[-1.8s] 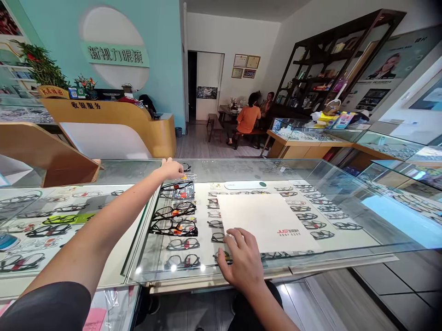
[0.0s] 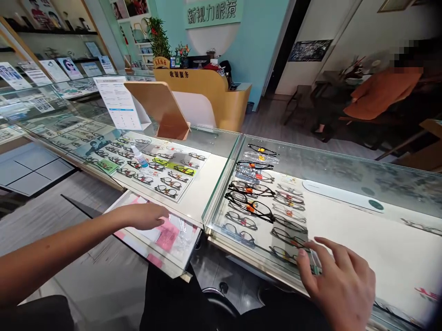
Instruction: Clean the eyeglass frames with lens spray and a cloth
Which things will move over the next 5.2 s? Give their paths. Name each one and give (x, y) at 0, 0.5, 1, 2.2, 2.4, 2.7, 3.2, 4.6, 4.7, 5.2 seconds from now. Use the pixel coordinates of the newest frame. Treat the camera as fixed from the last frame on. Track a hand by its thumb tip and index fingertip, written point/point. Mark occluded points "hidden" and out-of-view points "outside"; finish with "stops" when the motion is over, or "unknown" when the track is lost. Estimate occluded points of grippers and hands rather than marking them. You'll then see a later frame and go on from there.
two black eyeglass frames with orange tags: (168, 188) (168, 188) (172, 186) (201, 189) (206, 182) (207, 180) (209, 178) (204, 177) stops
left hand: (164, 220)/(169, 220) (163, 191)/(166, 191) (170, 194)/(166, 192) (192, 195)/(190, 193) (200, 186)/(199, 183) (202, 185)/(199, 183) (204, 182)/(201, 179) (176, 179)/(179, 177) (176, 177)/(180, 176) (181, 177)/(180, 177)

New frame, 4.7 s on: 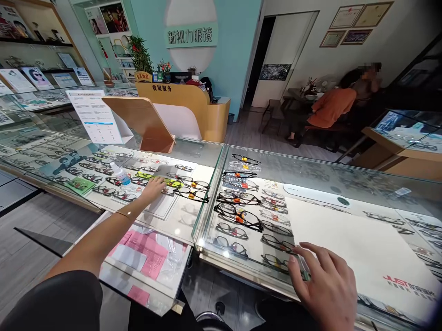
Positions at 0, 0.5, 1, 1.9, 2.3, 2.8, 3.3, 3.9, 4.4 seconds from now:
two black eyeglass frames with orange tags: hidden (167, 186) (168, 186) (170, 217) (172, 274) (203, 165) (201, 169) stops
left hand: (162, 192)/(166, 190) (167, 192)/(166, 191) (167, 190)/(167, 191) (164, 220)/(165, 221) (160, 281)/(159, 280) (197, 176)/(194, 177) (199, 175)/(196, 176) (199, 171)/(198, 172) (198, 168)/(202, 167)

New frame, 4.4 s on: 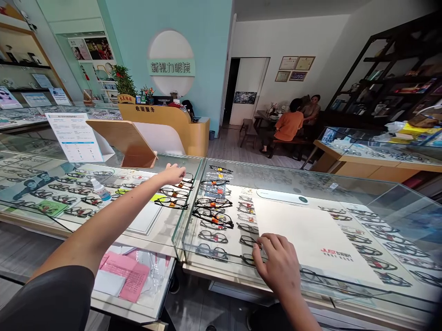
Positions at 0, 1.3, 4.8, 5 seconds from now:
dark round eyeglasses with yellow tag: hidden hidden (157, 212) (154, 233)
left hand: (179, 179)/(183, 179) (187, 188)/(185, 190) (161, 215)/(163, 216) (148, 238)/(149, 239)

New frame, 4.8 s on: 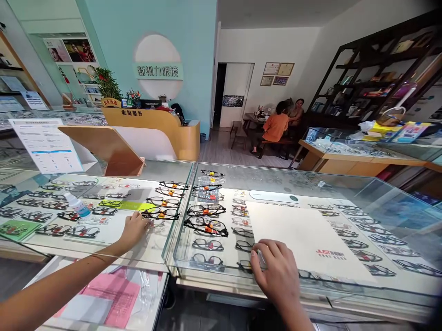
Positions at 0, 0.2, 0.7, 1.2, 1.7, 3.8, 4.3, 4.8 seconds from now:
dark round eyeglasses with yellow tag: (145, 223) (142, 247) (129, 287) (143, 216) (180, 172) (184, 172) stops
white drawer with pink papers: (100, 299) (100, 299) (100, 299) (100, 299) (100, 299) (100, 299) (86, 316) (83, 295)
left hand: (150, 226)/(153, 226) (136, 254)/(137, 255) (114, 306)/(119, 309) (147, 225)/(141, 224) (181, 178)/(179, 174) unknown
right hand: (255, 249)/(253, 248) (254, 249)/(253, 249) (253, 249)/(253, 250) (252, 249)/(252, 250) (253, 250)/(252, 251) (254, 251)/(253, 251) (253, 280)/(250, 280) (260, 289)/(268, 311)

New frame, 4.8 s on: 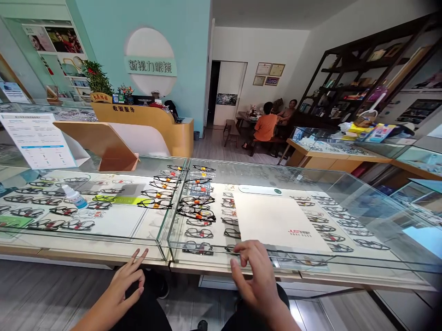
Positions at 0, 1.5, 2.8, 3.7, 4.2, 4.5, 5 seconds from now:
black eyeglasses with orange-red accents: (196, 214) (200, 213) (212, 177) (208, 181) stops
left hand: (141, 283)/(138, 292) (196, 215)/(197, 213) (200, 178)/(198, 181) (202, 180)/(197, 182) (205, 180)/(201, 183) (205, 181)/(201, 185) (209, 185)/(201, 186)
right hand: (238, 256)/(243, 269) (216, 183)/(220, 180) (214, 176)/(213, 185) (209, 180)/(212, 190) stops

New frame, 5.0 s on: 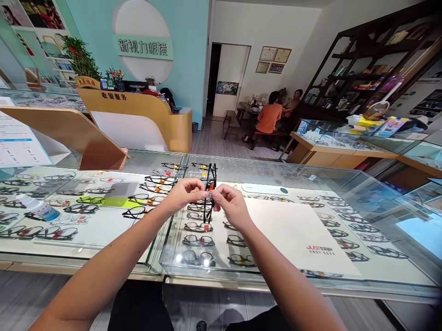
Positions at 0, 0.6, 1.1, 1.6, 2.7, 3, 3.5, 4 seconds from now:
black eyeglasses with orange-red accents: (209, 193) (209, 191) (211, 188) (210, 183) (197, 177) (210, 184) (215, 182) (219, 182)
left hand: (212, 196)/(201, 195) (212, 195)/(199, 194) (210, 188)/(202, 190) (209, 186)/(202, 190) (200, 176)/(193, 180) (212, 192)/(207, 192) (172, 195)/(169, 199) (64, 201)/(10, 206)
right hand: (211, 190)/(214, 200) (212, 190)/(214, 200) (214, 185)/(214, 196) (225, 178)/(230, 172) (219, 194)/(221, 170) (201, 200)/(203, 189) (206, 196)/(204, 187) (210, 191)/(208, 183)

